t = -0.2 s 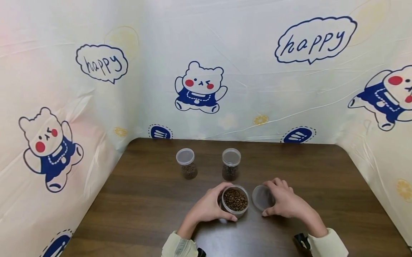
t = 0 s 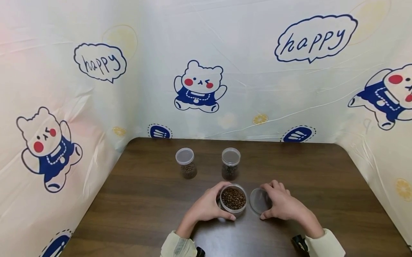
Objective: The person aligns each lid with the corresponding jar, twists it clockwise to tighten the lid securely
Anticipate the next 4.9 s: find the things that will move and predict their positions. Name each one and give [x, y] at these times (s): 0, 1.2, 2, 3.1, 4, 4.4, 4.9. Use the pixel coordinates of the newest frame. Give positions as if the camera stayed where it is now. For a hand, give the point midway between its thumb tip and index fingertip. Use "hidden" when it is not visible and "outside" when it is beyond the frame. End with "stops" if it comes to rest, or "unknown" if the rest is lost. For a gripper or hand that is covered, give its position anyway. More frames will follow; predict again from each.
round translucent plastic lid: [260, 201] [262, 200] [266, 197] [267, 197] [246, 191] [236, 196] [232, 197]
right hand: [254, 203] [257, 203] [260, 198] [258, 198] [238, 192] [228, 197] [224, 197]

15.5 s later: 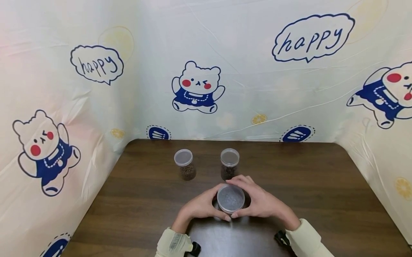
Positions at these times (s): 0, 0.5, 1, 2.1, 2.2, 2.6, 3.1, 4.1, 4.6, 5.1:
clear plastic jar of coffee beans: [230, 203] [229, 203] [229, 203] [228, 203] [228, 204] [229, 203] [229, 203] [241, 195] [256, 184] [269, 174]
round translucent plastic lid: [231, 198] [230, 198] [230, 198] [230, 198] [230, 198] [230, 198] [231, 198] [244, 190] [260, 178] [273, 168]
left hand: [226, 203] [226, 202] [226, 202] [228, 204] [227, 204] [227, 203] [222, 202] [233, 194] [250, 183] [262, 174]
right hand: [222, 199] [222, 199] [222, 200] [221, 199] [221, 199] [222, 201] [224, 200] [239, 192] [255, 180] [269, 170]

